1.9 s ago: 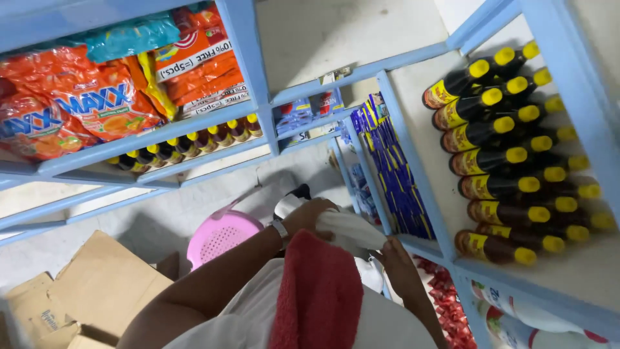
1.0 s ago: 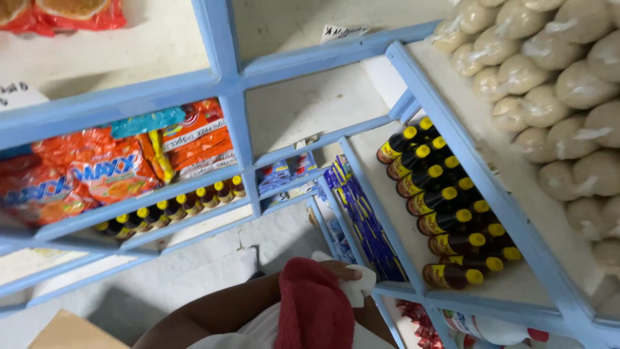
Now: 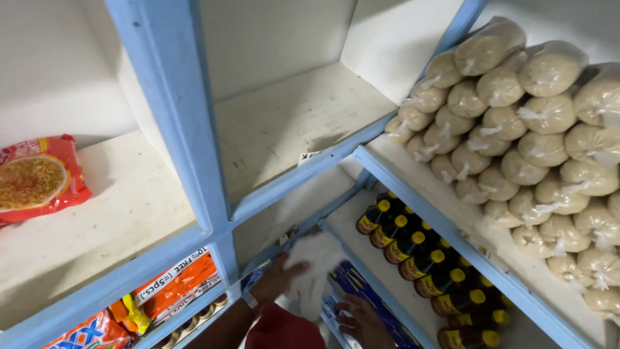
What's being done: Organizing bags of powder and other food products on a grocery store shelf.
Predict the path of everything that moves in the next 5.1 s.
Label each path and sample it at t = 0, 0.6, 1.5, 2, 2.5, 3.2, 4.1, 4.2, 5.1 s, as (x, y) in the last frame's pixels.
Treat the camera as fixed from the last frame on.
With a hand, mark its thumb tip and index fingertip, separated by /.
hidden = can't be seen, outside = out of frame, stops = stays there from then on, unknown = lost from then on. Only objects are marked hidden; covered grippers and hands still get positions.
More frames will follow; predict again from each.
white cloth: (313, 269) (241, 205) (258, 216) stops
bag of light brown sugar: (489, 47) (489, 47) (489, 47) (489, 47) (489, 47) (489, 47) (461, 24) (456, 25) (450, 30)
left hand: (304, 259)/(301, 250) (269, 256)/(257, 230) (377, 210)/(392, 168) (370, 202)/(388, 169) (368, 195)/(390, 161) (429, 88)/(420, 42) (465, 54)/(449, 48) (468, 50)/(444, 44) (438, 35)/(445, 36)
right hand: (354, 300)/(350, 297) (340, 272)/(334, 269) (393, 212)/(403, 183) (367, 208)/(386, 180) (366, 209)/(388, 179) (450, 135)/(467, 90) (440, 75)/(465, 24) (446, 65)/(467, 21) (436, 72)/(455, 25)

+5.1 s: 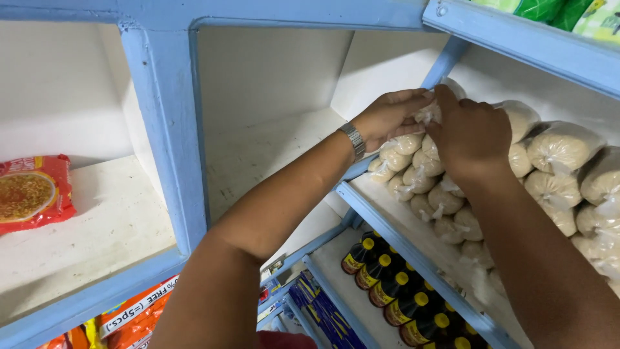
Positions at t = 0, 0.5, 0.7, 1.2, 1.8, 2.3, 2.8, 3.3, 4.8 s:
bag of light brown sugar: (438, 102) (370, 97) (335, 124) (316, 137) (320, 142) (332, 144) (340, 144) (350, 135) (355, 113)
left hand: (427, 98)/(435, 99) (365, 117)/(361, 97) (340, 132)/(327, 114) (324, 138)/(309, 132) (317, 148)/(316, 147) (327, 142)/(325, 147) (335, 130)/(321, 135) (329, 144)/(327, 136) (352, 131)/(329, 101)
right hand: (427, 130)/(443, 92) (367, 144)/(373, 100) (338, 160)/(342, 119) (324, 164)/(323, 132) (341, 162)/(328, 139) (349, 163)/(335, 145) (356, 164)/(344, 144) (364, 160)/(355, 139) (357, 153)/(355, 137)

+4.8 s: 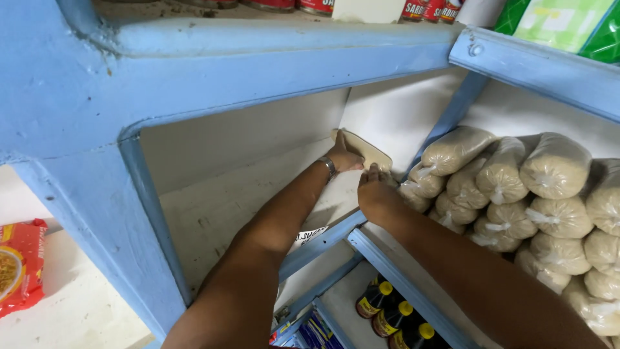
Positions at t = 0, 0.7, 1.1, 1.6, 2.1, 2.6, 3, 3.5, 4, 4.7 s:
bag of light brown sugar: (366, 151) (367, 153) (370, 157) (374, 165) stops
bag of light brown sugar: (555, 166) (555, 166) (555, 166) (555, 166) (555, 166) (574, 172) (571, 165) (558, 175) (548, 178) (415, 194)
left hand: (363, 165)/(337, 130) (357, 158)/(341, 127) (349, 132)/(341, 121) (469, 151)/(477, 138) (567, 218)/(556, 164) (619, 203)/(554, 195) outside/(592, 181) (601, 168)/(581, 169) (560, 166)/(551, 172) (420, 272)/(401, 229)
right hand: (369, 192)/(368, 173) (369, 193)/(361, 180) (392, 248)/(372, 226) (576, 239)/(576, 215) (597, 241)/outside (598, 233)/outside (611, 231)/outside (591, 234)/outside (584, 255)/outside (440, 314)/(439, 269)

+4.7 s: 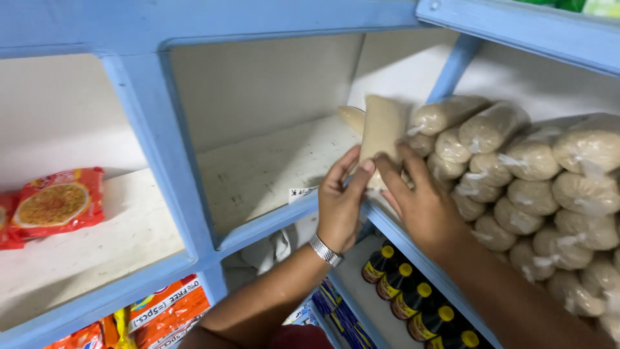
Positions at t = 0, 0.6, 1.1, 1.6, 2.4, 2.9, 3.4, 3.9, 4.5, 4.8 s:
bag of light brown sugar: (383, 133) (353, 158) (349, 147) (345, 139) (348, 138) (347, 136) (347, 135) (345, 132) (344, 131) (340, 129)
left hand: (369, 165)/(364, 147) (352, 172)/(341, 165) (359, 171)/(347, 157) (360, 170)/(353, 152) (360, 167)/(348, 147) (365, 164)/(349, 144) (364, 171)/(356, 144) (364, 168)/(359, 144) (365, 157)/(365, 147) (370, 154)/(364, 136)
right hand: (383, 192)/(378, 159) (365, 194)/(355, 167) (369, 176)/(353, 151) (367, 168)/(359, 147) (368, 175)/(363, 154) (365, 177)/(366, 151) (365, 176)/(364, 152) (367, 175)/(367, 151) (372, 136)/(375, 126) (365, 128)/(364, 136)

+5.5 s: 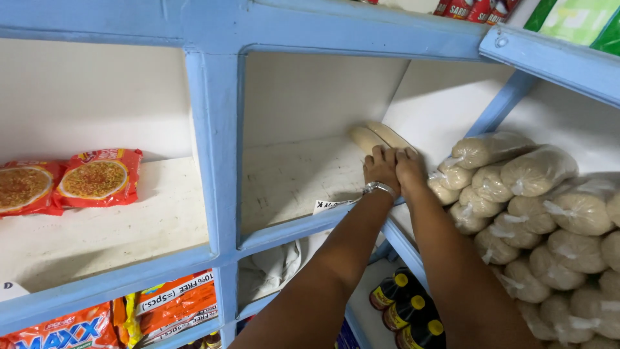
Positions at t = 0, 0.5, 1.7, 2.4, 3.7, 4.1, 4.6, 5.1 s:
bag of light brown sugar: hidden hidden outside outside outside outside outside (521, 176)
left hand: (401, 172)/(395, 149) (396, 167)/(392, 147) (399, 165)/(393, 150) (415, 158)/(410, 144) outside outside outside (546, 245)/(511, 164)
right hand: (401, 150)/(397, 149) (396, 148)/(399, 142) (404, 142)/(405, 142) (373, 167)/(379, 146) outside outside outside (509, 237)/(547, 195)

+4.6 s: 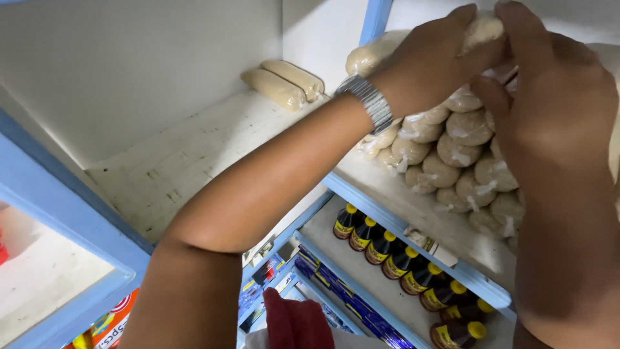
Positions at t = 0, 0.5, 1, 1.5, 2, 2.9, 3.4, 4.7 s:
bag of light brown sugar: (484, 37) (365, 59) (291, 111) (282, 118) (276, 115) (262, 113) (255, 107) (245, 101)
left hand: (508, 51)/(471, 24) (391, 114)/(345, 46) (315, 133)/(276, 106) (309, 134)/(274, 114) (302, 129)/(270, 107) (307, 123)/(274, 112) (304, 114)/(277, 108) (293, 102)/(264, 108)
right hand: (479, 84)/(511, 19) (377, 120)/(381, 66) (312, 146)/(298, 111) (306, 143)/(292, 118) (308, 134)/(290, 113) (300, 131)/(287, 111) (297, 111)/(291, 107) (287, 102)/(282, 98)

